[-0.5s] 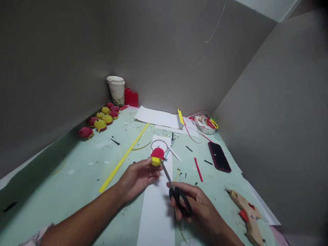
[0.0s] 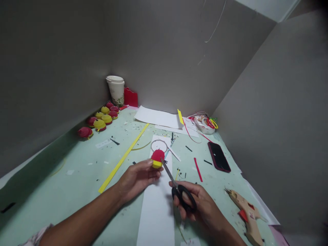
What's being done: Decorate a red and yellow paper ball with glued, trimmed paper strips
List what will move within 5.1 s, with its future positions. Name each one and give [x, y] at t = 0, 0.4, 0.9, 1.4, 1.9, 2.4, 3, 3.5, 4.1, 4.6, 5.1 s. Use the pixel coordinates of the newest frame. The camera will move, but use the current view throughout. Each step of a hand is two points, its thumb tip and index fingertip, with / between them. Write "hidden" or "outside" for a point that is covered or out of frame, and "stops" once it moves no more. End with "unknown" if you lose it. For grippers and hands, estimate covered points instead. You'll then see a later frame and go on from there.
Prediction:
right hand: [180, 192]/[168, 185] [181, 192]/[169, 187] [183, 192]/[169, 189] [185, 192]/[171, 188] [185, 192]/[169, 190] [187, 192]/[173, 191] [184, 196]/[170, 191] [184, 194]/[171, 192] [187, 193]/[172, 192] [187, 192]/[173, 192] [190, 193]/[175, 191]

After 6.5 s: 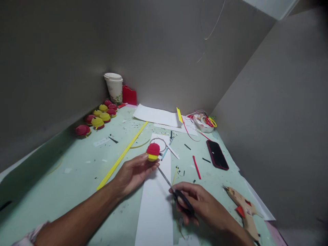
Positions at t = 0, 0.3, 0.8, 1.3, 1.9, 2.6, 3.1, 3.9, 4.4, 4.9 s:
red and yellow paper ball: [153, 152] [156, 155] stops
black-handled scissors: [175, 193] [179, 196] [178, 184] [178, 187] [179, 188] [178, 186] [172, 191] [172, 191] [177, 187] [177, 190]
left hand: [149, 158]/[153, 155] [151, 160]/[156, 156] [153, 161]/[157, 155] stops
right hand: [175, 195]/[168, 194] [187, 213]/[175, 197] [183, 199]/[175, 180] [183, 200]/[175, 181] [184, 202]/[175, 183] [183, 200]/[174, 181] [171, 194]/[165, 189] [173, 194]/[165, 188] [178, 193]/[169, 186] [182, 193]/[169, 191]

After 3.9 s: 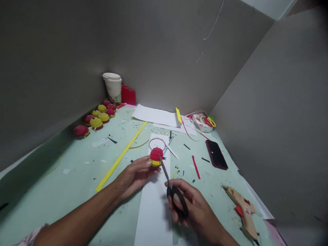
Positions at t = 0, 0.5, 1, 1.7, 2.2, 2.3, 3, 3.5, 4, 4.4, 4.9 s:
red and yellow paper ball: [156, 156] [155, 156] [155, 156] [155, 155] [155, 156] [155, 155] [149, 148] [152, 151] stops
black-handled scissors: [171, 191] [176, 187] [176, 190] [176, 191] [176, 190] [176, 190] [177, 188] [172, 193] [175, 195] [181, 193] [184, 187]
left hand: [155, 164]/[158, 158] [154, 163]/[157, 158] [153, 163]/[156, 157] [155, 164]/[158, 155] [154, 163]/[158, 154] [154, 163]/[157, 154] [148, 156]/[151, 150] [149, 157]/[154, 154] [149, 160]/[154, 155] [147, 159]/[152, 154] [148, 157]/[152, 155]
right hand: [172, 194]/[165, 188] [177, 193]/[168, 186] [181, 193]/[168, 191] [183, 192]/[167, 192] [182, 192]/[168, 191] [184, 192]/[169, 191] [177, 190]/[169, 188] [172, 194]/[167, 197] [174, 199]/[169, 198] [185, 200]/[176, 200] [187, 194]/[178, 190]

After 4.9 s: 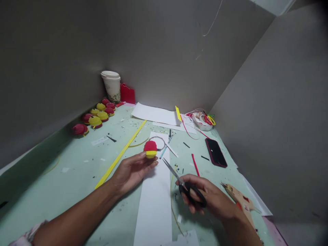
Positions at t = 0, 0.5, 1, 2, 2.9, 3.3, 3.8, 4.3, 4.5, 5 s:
red and yellow paper ball: [150, 150] [153, 152] [155, 155] [153, 155] [156, 157] [167, 153] [180, 148] stops
black-handled scissors: [183, 184] [176, 185] [180, 180] [172, 194] [170, 196] stops
left hand: [147, 155]/[151, 153] [149, 158]/[155, 156] [156, 163]/[158, 155] [157, 163]/[151, 152] [159, 165]/[152, 154] [154, 166]/[153, 152] [148, 152]/[149, 149] [154, 153]/[153, 149] [151, 151]/[154, 148] [138, 133]/[148, 141]
right hand: [186, 191]/[177, 188] [177, 189]/[170, 184] [179, 186]/[174, 177] [183, 207]/[172, 194] [164, 163]/[169, 147] [171, 151]/[174, 141] [186, 145]/[186, 137] [189, 145]/[188, 137] stops

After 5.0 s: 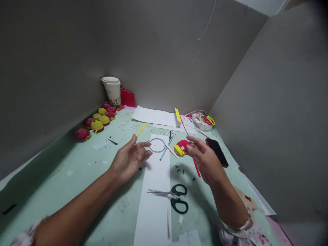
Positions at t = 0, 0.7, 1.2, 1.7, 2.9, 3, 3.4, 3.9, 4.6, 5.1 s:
red and yellow paper ball: [181, 148] [161, 166] [160, 172] [160, 172] [160, 172] [160, 172] [160, 172] [162, 164] [158, 161] [151, 151]
left hand: [138, 135]/[147, 143] [127, 124]/[135, 124] [132, 131]/[138, 131] [152, 144]/[159, 144] [156, 145]/[153, 127] [168, 157]/[167, 133] [140, 138]/[142, 153] [152, 153]/[150, 155] [155, 160]/[159, 161] [149, 152]/[153, 152]
right hand: [187, 145]/[187, 137] [163, 170]/[159, 155] [162, 165]/[160, 155] [167, 163]/[162, 164] [168, 167]/[166, 147] [165, 176]/[161, 149] [170, 173]/[168, 157] [167, 166]/[165, 151] [167, 162]/[167, 148] [185, 205]/[171, 192]

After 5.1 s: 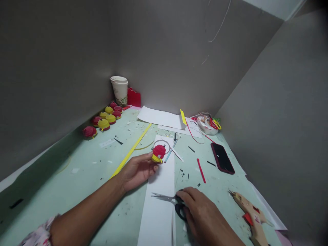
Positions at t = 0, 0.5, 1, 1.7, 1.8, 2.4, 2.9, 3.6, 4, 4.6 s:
red and yellow paper ball: [158, 153] [158, 154] [159, 154] [160, 158] [161, 158] [162, 160] [161, 157] [156, 153] stops
black-handled scissors: [174, 200] [177, 204] [181, 193] [181, 185] [181, 185] [181, 187] [188, 182] [181, 186] stops
right hand: [190, 212]/[175, 196] [194, 219]/[176, 204] [190, 211]/[176, 192] [186, 197]/[176, 181] [186, 198]/[176, 181] [186, 196]/[176, 181] [188, 191]/[180, 178] [185, 187]/[172, 185] [181, 192]/[172, 184] [183, 192]/[175, 182]

